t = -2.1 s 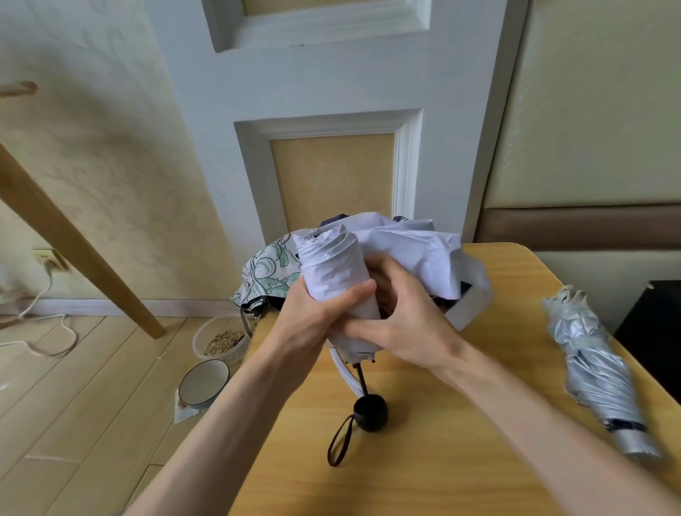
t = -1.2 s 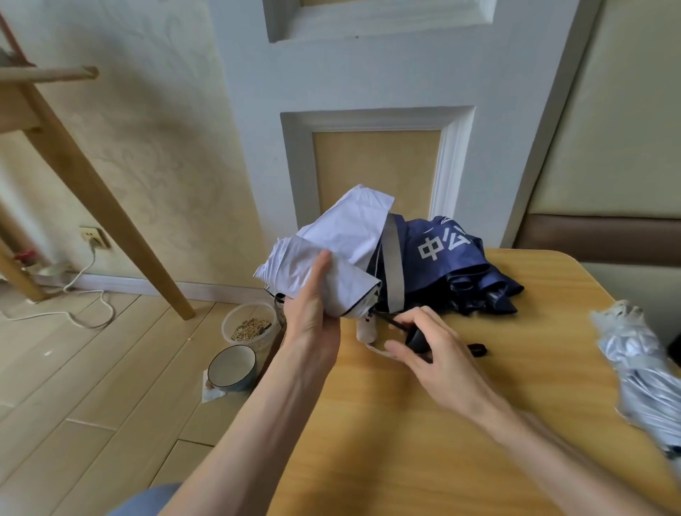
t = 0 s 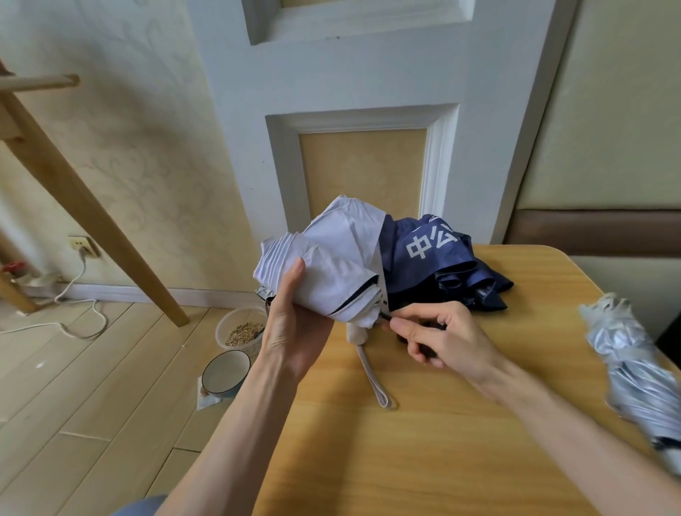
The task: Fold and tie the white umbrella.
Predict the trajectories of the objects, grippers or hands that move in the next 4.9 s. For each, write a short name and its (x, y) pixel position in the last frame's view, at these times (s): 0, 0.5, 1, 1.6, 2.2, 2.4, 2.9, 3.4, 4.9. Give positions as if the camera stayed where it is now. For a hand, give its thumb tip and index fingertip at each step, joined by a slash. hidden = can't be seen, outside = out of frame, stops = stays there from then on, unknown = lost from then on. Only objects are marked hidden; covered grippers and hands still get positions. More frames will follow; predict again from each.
white folding umbrella: (333, 281) (327, 283) (333, 279) (323, 284) (324, 281) (323, 285) (359, 303) (353, 301) (354, 300)
left hand: (310, 255)/(332, 251) (316, 255)/(330, 254) (336, 262)/(349, 257) (324, 259)/(338, 258) (328, 258)/(348, 257) (333, 262)/(343, 261) (385, 292)/(377, 274) (397, 282)/(363, 269) (367, 273)/(365, 283)
right hand: (392, 323)/(385, 328) (387, 322)/(386, 320) (395, 330)/(401, 337) (383, 323)/(375, 326) (378, 337)/(376, 336) (367, 339)/(359, 343) (412, 276)/(402, 272) (393, 268)/(382, 276) (398, 273)/(396, 274)

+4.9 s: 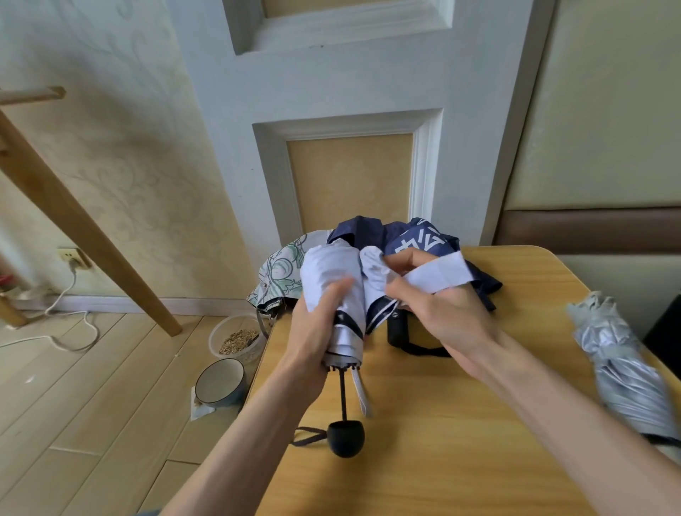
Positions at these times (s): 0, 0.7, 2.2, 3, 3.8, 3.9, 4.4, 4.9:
white folding umbrella: (340, 305) (359, 298) (353, 293) (345, 301) (361, 297) (359, 299) (325, 293) (342, 292)
left hand: (353, 278)/(352, 288) (353, 281)/(369, 291) (371, 276)/(352, 275) (351, 280)/(365, 312) (362, 286)/(364, 295) (364, 286)/(354, 288) (355, 304)/(350, 305) (373, 310)/(354, 290)
right hand: (383, 277)/(381, 279) (396, 267)/(381, 253) (372, 267)/(376, 282) (385, 266)/(388, 301) (385, 275)/(384, 290) (385, 275)/(382, 278) (388, 274)/(387, 294) (363, 289)/(367, 303)

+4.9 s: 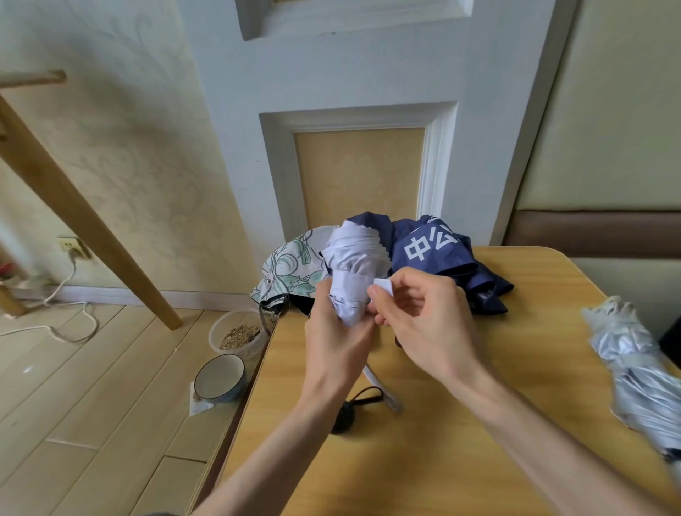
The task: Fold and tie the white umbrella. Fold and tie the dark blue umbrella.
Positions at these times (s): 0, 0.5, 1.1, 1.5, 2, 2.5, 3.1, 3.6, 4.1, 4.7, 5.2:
white folding umbrella: (351, 290) (379, 299) (371, 292) (387, 299) (402, 296) (421, 312) (452, 315) (605, 332) (656, 339) (607, 310) (550, 297)
dark blue umbrella with white lettering: (426, 259) (426, 259) (426, 259) (426, 259) (426, 259) (426, 259) (426, 259) (426, 259) (426, 259) (426, 259) (404, 249)
silver folded umbrella: (636, 378) (636, 378) (636, 378) (636, 378) (636, 378) (636, 378) (636, 378) (636, 378) (663, 410) (615, 358) (599, 337)
left hand: (384, 310)/(363, 289) (398, 295)/(380, 294) (378, 297)/(377, 316) (398, 295)/(398, 314) (400, 302)/(394, 303) (400, 292)/(416, 320) (411, 301)/(421, 339) (506, 335)/(493, 343) (585, 323)/(530, 337) (464, 302)/(457, 298) (413, 303)/(389, 307)
right hand: (374, 287)/(378, 303) (391, 281)/(393, 296) (399, 281)/(401, 297) (391, 286)/(395, 304) (396, 283)/(397, 304) (395, 283)/(383, 292) (401, 287)/(407, 270) (469, 274)/(478, 283) (585, 311)/(591, 297) (516, 311)/(538, 281) (437, 219)/(448, 225)

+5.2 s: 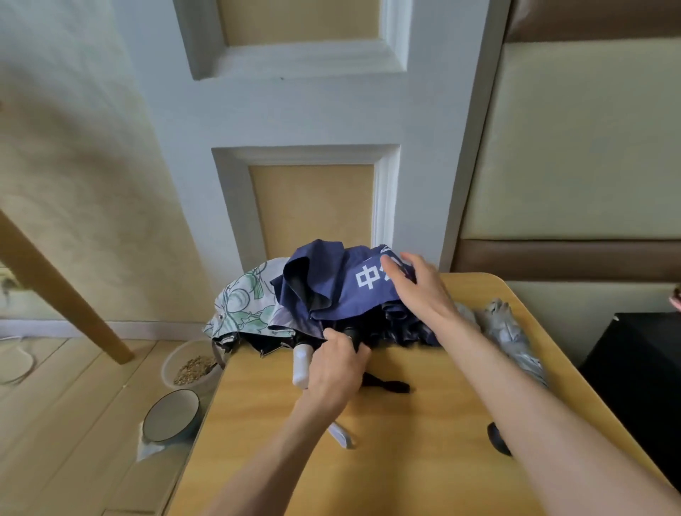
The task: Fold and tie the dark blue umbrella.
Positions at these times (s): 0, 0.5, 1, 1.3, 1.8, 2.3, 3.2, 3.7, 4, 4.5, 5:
dark blue umbrella with white lettering: (349, 289) (357, 236) (307, 256) (280, 332) (316, 363) (348, 362) (346, 363) (344, 350) (352, 351) (352, 354) (322, 347)
left hand: (362, 337)/(340, 341) (393, 328)/(362, 331) (355, 242)/(279, 199) (287, 308)/(285, 296) (310, 328)/(315, 332) (319, 328)/(318, 306) (382, 403)/(349, 329) (351, 348)/(371, 365) (332, 336)/(264, 311) (370, 371)/(353, 337) (336, 342)/(336, 336)
right hand: (380, 258)/(394, 261) (357, 248)/(395, 226) (309, 291)/(329, 240) (319, 333)/(305, 281) (304, 343)/(319, 311) (352, 323)/(365, 300) (344, 317)/(369, 287) (344, 311)/(360, 282) (359, 307)/(385, 278) (345, 311)/(364, 280) (352, 303)/(367, 250)

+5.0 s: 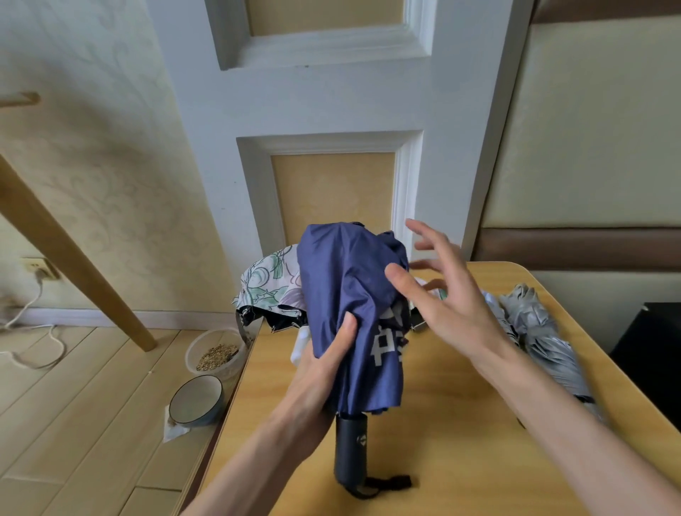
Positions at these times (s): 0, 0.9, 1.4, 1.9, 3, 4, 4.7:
dark blue umbrella with white lettering: (354, 317) (341, 307) (343, 305) (335, 302) (338, 289) (360, 306) (343, 301)
left hand: (367, 314)/(362, 314) (333, 297)/(325, 298) (340, 316)/(305, 283) (327, 311)/(294, 270) (327, 320)/(304, 283) (349, 353)/(330, 286) (364, 357)/(354, 347)
right hand: (384, 275)/(395, 226) (417, 271)/(421, 259) (435, 274)/(438, 269) (432, 277)/(432, 279) (435, 267)/(420, 266) (433, 251)/(431, 226) (361, 228)/(366, 212)

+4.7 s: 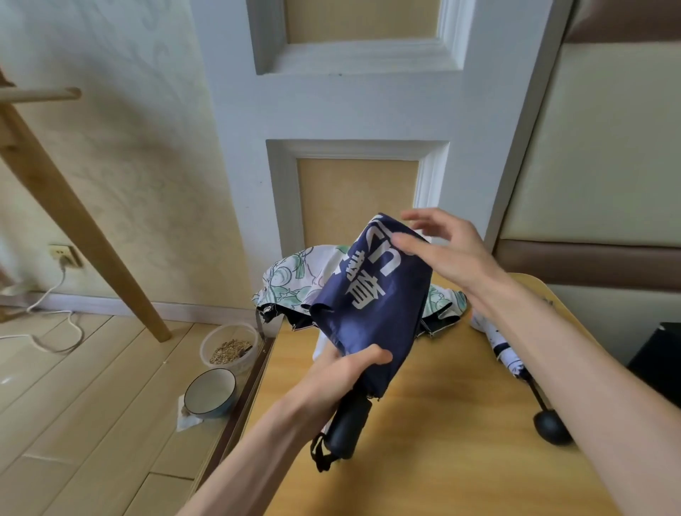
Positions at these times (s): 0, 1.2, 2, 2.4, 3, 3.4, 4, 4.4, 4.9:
dark blue umbrella with white lettering: (372, 303) (388, 319) (396, 322) (372, 306) (394, 312) (380, 303) (389, 307) (391, 304) (396, 306)
left hand: (393, 359)/(381, 348) (372, 318)/(374, 312) (411, 375)/(389, 335) (393, 347)/(382, 337) (395, 343)/(371, 347) (377, 340)/(343, 335) (368, 332)/(359, 334) (383, 348)/(353, 335) (378, 338)/(363, 334)
right hand: (392, 235)/(398, 219) (392, 254)/(398, 259) (391, 243)/(414, 254) (430, 245)/(422, 241) (467, 262)/(454, 266) (481, 266)/(458, 278) (466, 306)/(452, 292) (478, 273)/(470, 274) (489, 254)/(473, 264)

